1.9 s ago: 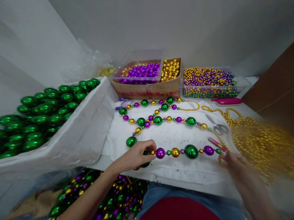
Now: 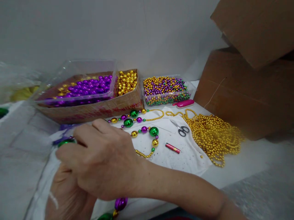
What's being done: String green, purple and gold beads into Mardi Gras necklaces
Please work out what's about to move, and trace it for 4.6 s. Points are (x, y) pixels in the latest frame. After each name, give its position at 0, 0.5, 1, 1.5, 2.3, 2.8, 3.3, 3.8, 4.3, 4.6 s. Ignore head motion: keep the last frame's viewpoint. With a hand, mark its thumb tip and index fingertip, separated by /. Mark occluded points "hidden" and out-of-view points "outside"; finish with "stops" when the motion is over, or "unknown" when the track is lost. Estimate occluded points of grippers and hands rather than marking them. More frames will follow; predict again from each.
green, purple and gold bead necklace: (131, 162) (115, 171) (111, 184) (111, 188) (112, 189) (113, 188) (114, 187) (115, 187) (116, 183) (116, 184)
black-handled scissors: (181, 129) (181, 129) (182, 128) (184, 194) (180, 197) (179, 197) (178, 198) (179, 198) (184, 133) (180, 132)
left hand: (121, 139)/(130, 142) (154, 172)/(151, 176) (155, 166)/(154, 170) (150, 171)/(149, 175) (154, 176)/(151, 179) (155, 176)/(152, 179) (155, 175)/(153, 179) (154, 173)/(151, 177) (154, 166)/(152, 171) (157, 166)/(154, 170)
right hand: (69, 154)/(71, 164) (162, 133)/(161, 137) (181, 132)/(181, 126) (189, 213)/(180, 199) (184, 212)/(176, 205) (182, 212)/(175, 204) (182, 216)/(174, 205) (180, 216)/(176, 204) (186, 137)/(185, 134) (183, 137)/(182, 134)

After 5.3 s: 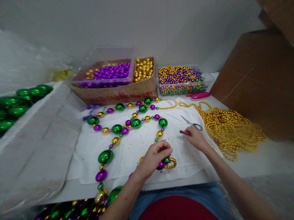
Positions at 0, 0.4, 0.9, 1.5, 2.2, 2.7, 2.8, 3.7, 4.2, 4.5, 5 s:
green, purple and gold bead necklace: (134, 155) (135, 155) (136, 156) (132, 158) (137, 160) stops
red lighter: (186, 133) (194, 145) (185, 150) (175, 156) (187, 162) (184, 163) (184, 164) (183, 162) (181, 162) (182, 162) (185, 152)
left hand: (173, 150)/(170, 152) (174, 151)/(171, 153) (174, 148)/(172, 152) (161, 156)/(164, 158) (166, 155)/(174, 159) (175, 159)/(176, 164) (175, 159)/(177, 164) (176, 161)/(178, 164) (176, 161)/(178, 165) (176, 161)/(178, 165) (173, 162)/(175, 164)
right hand: (188, 136)/(185, 135) (185, 149)/(191, 154) unknown

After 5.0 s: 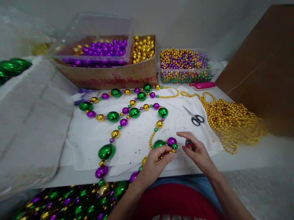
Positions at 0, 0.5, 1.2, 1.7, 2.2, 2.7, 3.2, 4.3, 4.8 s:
green, purple and gold bead necklace: (135, 150) (131, 150) (130, 151) (131, 151) (132, 150) (133, 150) (133, 150) (125, 154) (122, 156)
red lighter: (189, 145) (174, 148) (167, 166) (175, 155) (175, 155) (174, 154) (173, 154) (195, 134) (195, 134)
left hand: (174, 154)/(175, 156) (155, 142)/(155, 145) (157, 146)/(156, 144) (164, 160)/(163, 153) (166, 161)/(166, 154) (166, 161)/(166, 154) (166, 161)/(165, 154) (158, 157)/(155, 148) (148, 160)/(147, 151)
right hand: (182, 147)/(178, 137) (161, 152)/(163, 141) (158, 163)/(162, 150) (176, 150)/(172, 160) (176, 149)/(176, 154) (174, 149)/(175, 154) (174, 149)/(175, 153) (159, 171)/(154, 148) (147, 162)/(143, 154)

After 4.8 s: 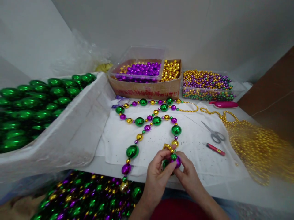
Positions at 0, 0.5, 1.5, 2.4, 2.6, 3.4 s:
green, purple and gold bead necklace: (152, 154) (153, 155) (156, 158) (185, 65) (192, 77) (165, 128)
left hand: (175, 162)/(173, 154) (173, 161)/(172, 154) (163, 149)/(170, 155) unknown
right hand: (170, 165)/(167, 157) (177, 167)/(173, 163) (172, 163)/(169, 158) unknown

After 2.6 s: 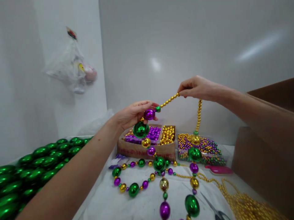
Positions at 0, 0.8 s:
green, purple and gold bead necklace: (172, 162) (162, 191)
left hand: (154, 106)/(159, 108) (152, 143)/(156, 142)
right hand: (179, 96)/(179, 99) (167, 125)/(170, 126)

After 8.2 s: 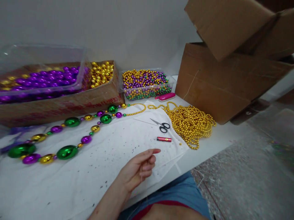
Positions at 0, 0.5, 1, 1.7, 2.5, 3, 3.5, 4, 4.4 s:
long strand of small gold beads: (191, 122) (189, 125) (184, 128) (187, 124) (187, 112) (184, 121) (183, 117) (179, 135) (185, 130)
left hand: (154, 154)/(159, 152) (128, 166)/(131, 170) unknown

